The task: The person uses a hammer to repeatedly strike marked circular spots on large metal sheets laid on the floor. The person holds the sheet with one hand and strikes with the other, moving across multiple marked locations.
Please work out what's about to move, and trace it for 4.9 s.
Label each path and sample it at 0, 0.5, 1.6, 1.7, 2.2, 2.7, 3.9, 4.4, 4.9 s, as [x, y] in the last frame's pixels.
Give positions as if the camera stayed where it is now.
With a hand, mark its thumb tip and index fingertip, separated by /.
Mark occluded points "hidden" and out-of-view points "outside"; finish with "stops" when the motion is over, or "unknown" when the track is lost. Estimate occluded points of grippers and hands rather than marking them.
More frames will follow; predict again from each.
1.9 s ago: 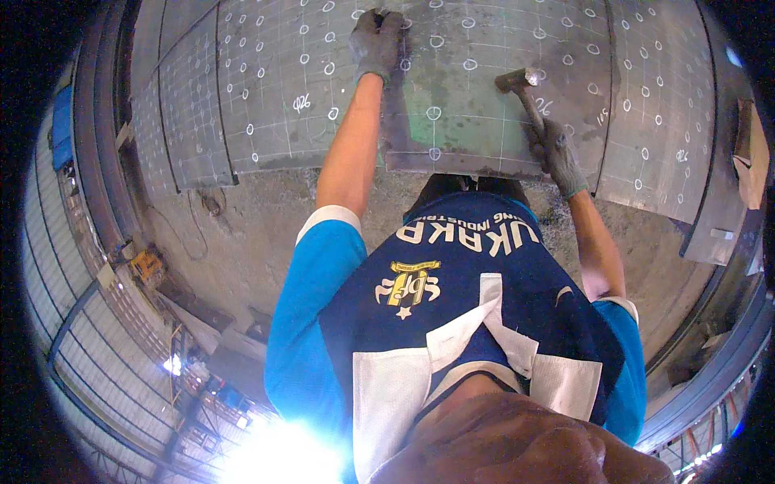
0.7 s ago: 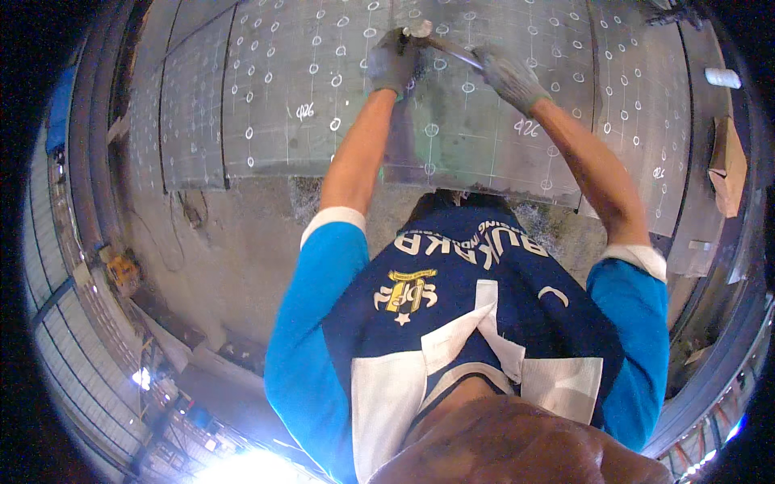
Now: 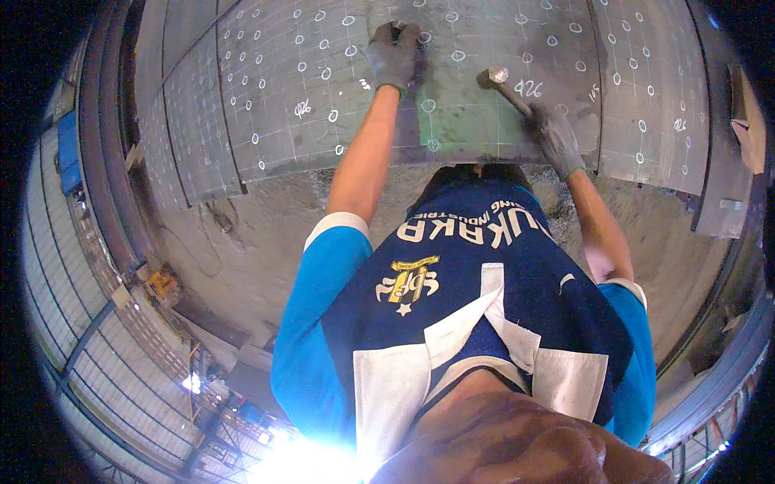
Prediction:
short-handled metal hammer: [509, 93] [505, 93] [475, 10] [445, 23] [530, 95] [521, 96] [526, 17] [533, 78] [531, 80]
small steel center punch: [396, 30] [397, 31] [414, 27] [408, 31] [408, 42] [433, 44] [448, 44] [413, 52] [356, 105]
left hand: [416, 31]/[402, 30] [415, 32]/[404, 33] [429, 32]/[418, 32] [428, 37]/[415, 34] [428, 42]/[417, 41] [451, 48]/[440, 48] [464, 50]/[452, 43] [432, 51]/[425, 47] [351, 96]/[351, 104]
right hand: [535, 126]/[529, 105] [533, 125]/[528, 109] [477, 21]/[469, 12] [477, 42]/[486, 42] [546, 122]/[547, 116] [546, 129]/[543, 113] [518, 40]/[519, 33] [547, 107]/[552, 105] [553, 105]/[552, 101]

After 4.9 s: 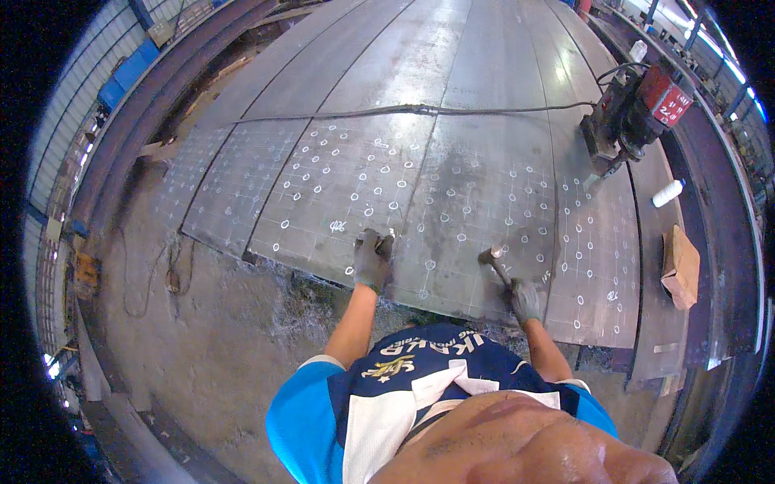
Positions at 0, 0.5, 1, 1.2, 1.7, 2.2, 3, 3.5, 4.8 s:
short-handled metal hammer: [500, 267] [497, 272] [485, 273] [483, 276] [484, 277] [488, 277] [487, 277] [491, 275] [484, 274]
small steel center punch: [379, 241] [377, 250] [389, 225] [394, 217] [397, 216] [395, 218] [396, 220] [402, 218] [391, 246]
left hand: [379, 233]/[376, 238] [375, 243]/[375, 246] [404, 228]/[400, 229] [405, 221]/[404, 223] [410, 219]/[405, 221] [408, 221]/[402, 222] [408, 221]/[400, 220] [414, 220]/[403, 219] [402, 247]/[394, 244]
right hand: [513, 287]/[512, 285] [510, 294]/[510, 290] [503, 296]/[500, 287] [501, 299]/[497, 290] [505, 300]/[501, 290] [507, 303]/[504, 288] [508, 296]/[504, 286] stops

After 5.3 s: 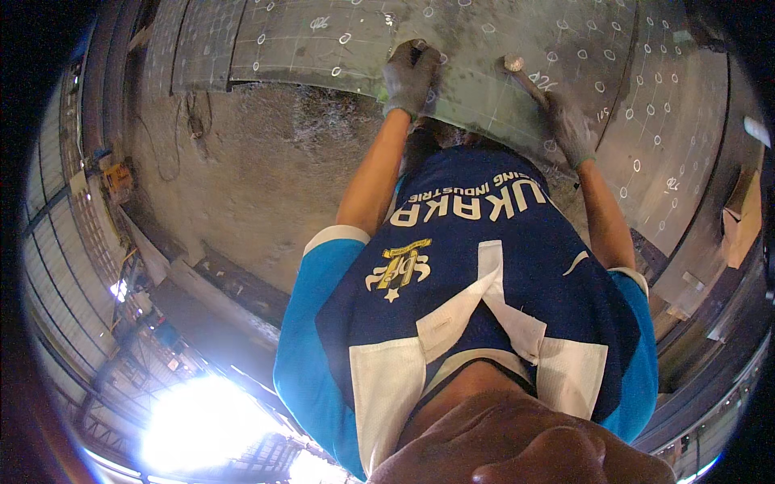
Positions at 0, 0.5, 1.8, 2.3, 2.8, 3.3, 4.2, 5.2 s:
short-handled metal hammer: [524, 80] [526, 80] [505, 117] [481, 221] [477, 228] [441, 232] [430, 230] [430, 226]
small steel center punch: [418, 50] [321, 87] [416, 21] [428, 27] [519, 183] [513, 172] [498, 152] hidden
left hand: [436, 54]/[425, 49] [335, 81]/[333, 81] [424, 32]/[418, 15] [433, 36]/[429, 6] [509, 187]/[533, 174] [465, 109]/[481, 90] [489, 143]/[516, 136] outside
right hand: [555, 112]/[551, 95] [555, 109]/[551, 93] [501, 128]/[489, 122] [468, 219]/[469, 218] [451, 233]/[451, 232] [427, 233]/[427, 233] [412, 228]/[410, 227] [409, 223]/[409, 222]

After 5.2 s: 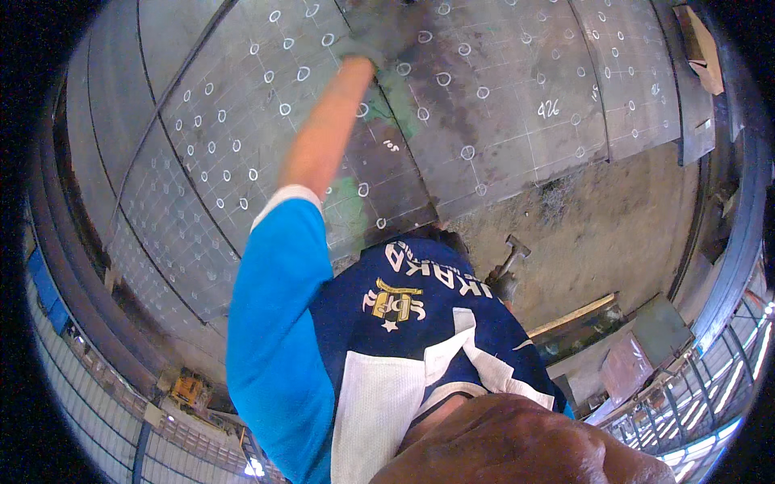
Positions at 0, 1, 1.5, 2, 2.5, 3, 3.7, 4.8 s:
short-handled metal hammer: [512, 257] [521, 229] [541, 186] [559, 178] [509, 164] [503, 168] [504, 174] [423, 206]
small steel center punch: hidden hidden [429, 155] [384, 185] [341, 217] [357, 211] [364, 203] [370, 202]
left hand: [422, 3]/outside [455, 143]/[435, 120] [445, 161]/[421, 146] [356, 210]/[359, 215] [358, 215]/[348, 206] [377, 210]/[370, 205] [381, 202]/[377, 197] [387, 204]/[375, 198]
right hand: [496, 267]/[496, 267] [518, 233]/[513, 234] [538, 197]/[531, 200] [559, 200]/[549, 190] [509, 183]/[503, 192] [494, 194]/[488, 195] [501, 189]/[493, 194] [453, 225]/[447, 213]

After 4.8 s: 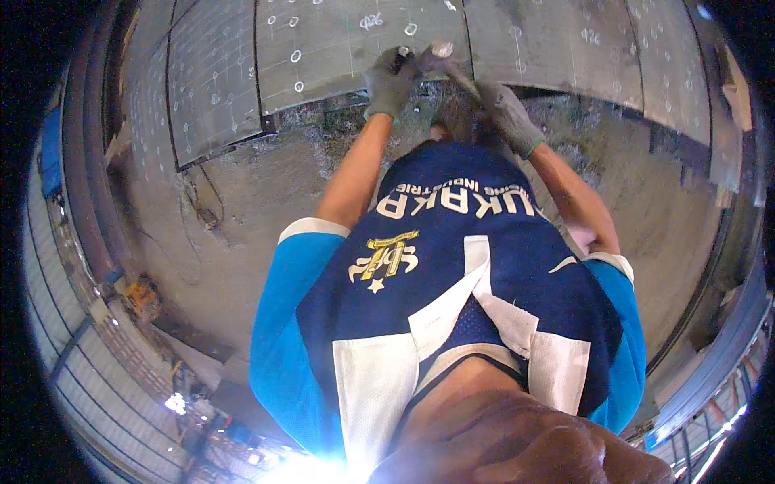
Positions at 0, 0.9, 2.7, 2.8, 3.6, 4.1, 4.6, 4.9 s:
short-handled metal hammer: [453, 71] [511, 82] [449, 36] [443, 20] [467, 45] [442, 60] [469, 49] [466, 54]
small steel center punch: [402, 54] [375, 36] [392, 27] [396, 26] [386, 25] [330, 59] [283, 97] [283, 93]
left hand: [419, 60]/[408, 56] [395, 38]/[388, 38] [409, 29]/[398, 28] [410, 27]/[399, 26] [400, 27]/[393, 23] [293, 105]/[297, 107] [296, 89]/[293, 91] [297, 89]/[294, 91]
right hand: [479, 103]/[476, 87] [520, 102]/[516, 114] [479, 71]/[477, 60] [473, 51]/[472, 42] [487, 74]/[490, 76] [472, 78]/[464, 65] [502, 51]/[496, 44] [498, 54]/[492, 48]

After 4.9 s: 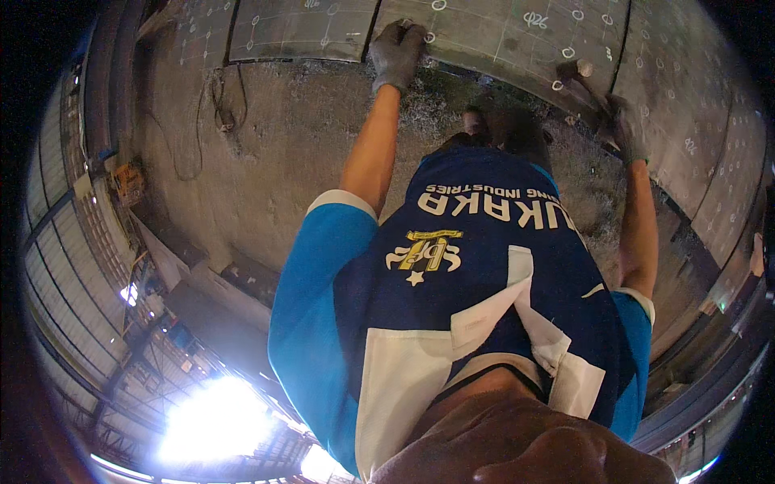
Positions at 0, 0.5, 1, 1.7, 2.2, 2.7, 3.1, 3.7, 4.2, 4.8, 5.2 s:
short-handled metal hammer: [587, 88] [590, 86] [548, 77] [470, 37] [544, 90] [542, 91] [543, 93] [533, 81] outside [507, 26] [582, 90]
small steel center punch: [403, 28] [407, 26] [407, 27] [426, 29] [407, 2] outside outside outside outside outside outside
left hand: [423, 32]/[414, 31] [423, 30]/[416, 28] [423, 32]/[412, 27] [435, 30]/[422, 22] [420, 3]/[421, 8] outside/[428, 2] outside/[428, 2] [433, 1]/[429, 1] [438, 2]/outside [444, 5]/outside outside
right hand: [616, 108]/[611, 97] [612, 104]/[610, 93] [564, 98]/[561, 90] [514, 52]/[505, 36] [548, 115]/[549, 97] [546, 125]/[548, 109] [546, 128]/[549, 108] [541, 116]/[548, 105] [518, 38]/[515, 18] [529, 54]/[528, 45] [599, 116]/[598, 110]

